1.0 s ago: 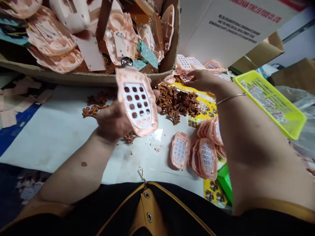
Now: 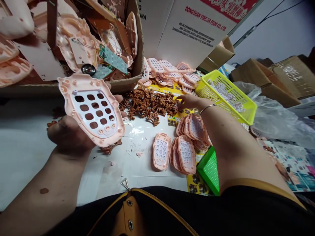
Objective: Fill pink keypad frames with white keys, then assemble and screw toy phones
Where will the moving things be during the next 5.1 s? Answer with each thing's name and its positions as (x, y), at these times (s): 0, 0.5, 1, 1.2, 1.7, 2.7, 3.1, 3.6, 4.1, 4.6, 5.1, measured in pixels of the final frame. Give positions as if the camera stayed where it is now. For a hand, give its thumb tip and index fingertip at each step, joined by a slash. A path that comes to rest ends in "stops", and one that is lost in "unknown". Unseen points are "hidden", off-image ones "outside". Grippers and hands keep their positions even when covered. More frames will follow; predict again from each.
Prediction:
pink keypad frame: (93, 110) (107, 118) (123, 119) (124, 124) (117, 124) (168, 136) (162, 148) (161, 154) stops
pink keypad frame: hidden hidden hidden hidden hidden hidden hidden hidden hidden (167, 79) (122, 132)
white key sheet: hidden (185, 90) (141, 107) (130, 122) (121, 121) (169, 135) (162, 147) (162, 152) stops
left hand: (70, 115)/(88, 84) (91, 123)/(110, 86) (109, 121)/(128, 110) (113, 128)/(130, 114) (100, 128)/(127, 117) (104, 104)/(127, 98) (80, 91)/(101, 85) (80, 91)/(101, 89) (94, 98)/(107, 97) (101, 101)/(113, 100) (98, 149)/(133, 106)
right hand: (178, 109)/(175, 100) (188, 92)/(190, 95) (144, 116)/(139, 113) (131, 133)/(116, 130) (122, 170)/(106, 134) (165, 153)/(160, 133) (154, 165)/(158, 145) (139, 78)/(144, 82) (145, 82)/(146, 75) (172, 76)/(171, 69) (134, 158)/(119, 165)

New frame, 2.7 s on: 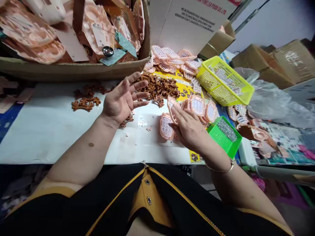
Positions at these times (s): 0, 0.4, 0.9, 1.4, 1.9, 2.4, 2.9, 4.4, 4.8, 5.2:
pink keypad frame: (173, 110) (167, 124) (167, 129) stops
pink keypad frame: hidden hidden hidden hidden (171, 62) (141, 96) (118, 81) (110, 76) (136, 96) (133, 93)
white key sheet: (174, 110) (167, 124) (168, 128) stops
left hand: (127, 74)/(140, 75) (107, 66)/(121, 62) (107, 66)/(119, 67) (118, 71)/(125, 74) (122, 75)/(128, 77) (132, 96)/(148, 77) (95, 65)/(115, 57) (80, 59)/(101, 49) (123, 86)/(136, 75) (119, 79)/(135, 73)
right hand: (171, 122)/(167, 108) (161, 136)/(163, 122) (145, 63)/(149, 67) (150, 68)/(150, 61) (176, 58)/(174, 53) (149, 120)/(138, 125) (143, 113)/(137, 100) (147, 100)/(148, 98) (139, 108)/(137, 110) (139, 106)/(137, 106)

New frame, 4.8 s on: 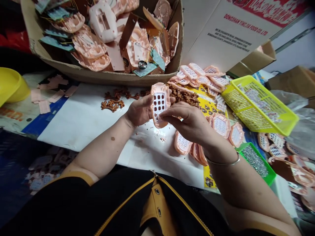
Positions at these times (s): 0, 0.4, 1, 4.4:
left hand: (152, 95)/(164, 86) (149, 88)/(163, 84) (145, 84)/(164, 86) unknown
right hand: (163, 118)/(160, 119) (162, 116)/(160, 115) (161, 135)/(165, 113) (237, 93)/(238, 83)

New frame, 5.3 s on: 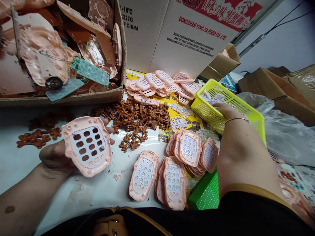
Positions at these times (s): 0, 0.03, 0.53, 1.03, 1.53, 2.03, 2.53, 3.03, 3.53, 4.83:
pink keypad frame: (89, 146) (88, 146) (82, 148) (76, 148) (76, 148) (72, 156) (71, 158) (80, 157) (96, 151) (144, 171)
white key sheet: hidden hidden (228, 94) (194, 105) (146, 122) (66, 156) (72, 156) (75, 160) (96, 151) (144, 171)
left hand: (60, 147)/(96, 119) (60, 147)/(96, 119) (45, 150)/(91, 110) (34, 152)/(93, 111) (35, 147)/(92, 124) (13, 163)/(98, 130) (10, 160)/(96, 129) (37, 152)/(98, 129) (52, 136)/(108, 133) (134, 192)/(141, 154)
right hand: (210, 103)/(212, 103) (210, 103)/(212, 103) (214, 97)/(220, 90) (189, 96)/(192, 96) (148, 115)/(149, 105) (81, 175)/(59, 178) (72, 199)/(79, 161) (66, 215)/(73, 155) (109, 182)/(92, 165) (143, 191)/(148, 179)

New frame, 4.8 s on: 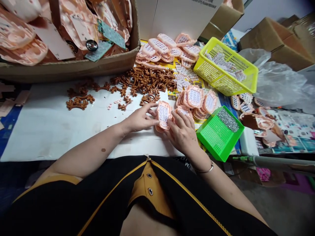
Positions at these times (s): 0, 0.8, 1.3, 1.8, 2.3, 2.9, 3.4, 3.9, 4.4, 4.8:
pink keypad frame: (164, 115) (165, 115) (166, 112) (145, 105) (141, 103) (141, 106) (163, 114) (165, 119) stops
white key sheet: (164, 115) (165, 115) (166, 112) (145, 105) (141, 103) (141, 104) (163, 115) (165, 120) stops
left hand: (162, 123)/(159, 105) (162, 122)/(161, 112) (163, 118)/(159, 103) (133, 99)/(155, 90) (131, 101)/(150, 83) (133, 108)/(156, 90) (129, 83)/(145, 86) (132, 83)/(138, 86) (128, 83)/(132, 84) (128, 83)/(133, 84)
right hand: (165, 128)/(167, 121) (167, 128)/(165, 120) (171, 126)/(168, 120) (153, 122)/(150, 114) (146, 125)/(146, 105) (138, 130)/(136, 109) (163, 125)/(161, 107) (169, 110)/(173, 91) (152, 57)/(153, 62) (183, 26)/(183, 39)

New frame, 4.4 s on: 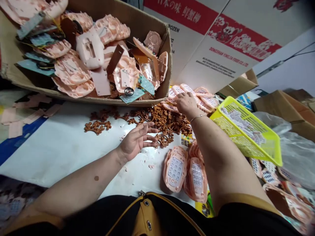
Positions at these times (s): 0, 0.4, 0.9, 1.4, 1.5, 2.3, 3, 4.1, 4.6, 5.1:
pink keypad frame: hidden (197, 98) (175, 132) (126, 117) (117, 108) (116, 110) (141, 130) (116, 110) (126, 119) (141, 129)
left hand: (150, 127)/(153, 125) (151, 127)/(153, 126) (149, 125)/(150, 119) (119, 114)/(139, 102) (98, 96)/(126, 93) (95, 100)/(122, 89) (133, 132)/(149, 116) (83, 99)/(116, 86) (105, 114)/(130, 97) (130, 130)/(148, 109)
right hand: (174, 100)/(173, 104) (210, 90)/(208, 97) (192, 129)/(189, 130) (157, 138)/(155, 137) (145, 151)/(144, 147) (132, 136)/(132, 137) (147, 150)/(141, 147) (122, 143)/(123, 140) (181, 127)/(183, 126) (197, 124)/(200, 125)

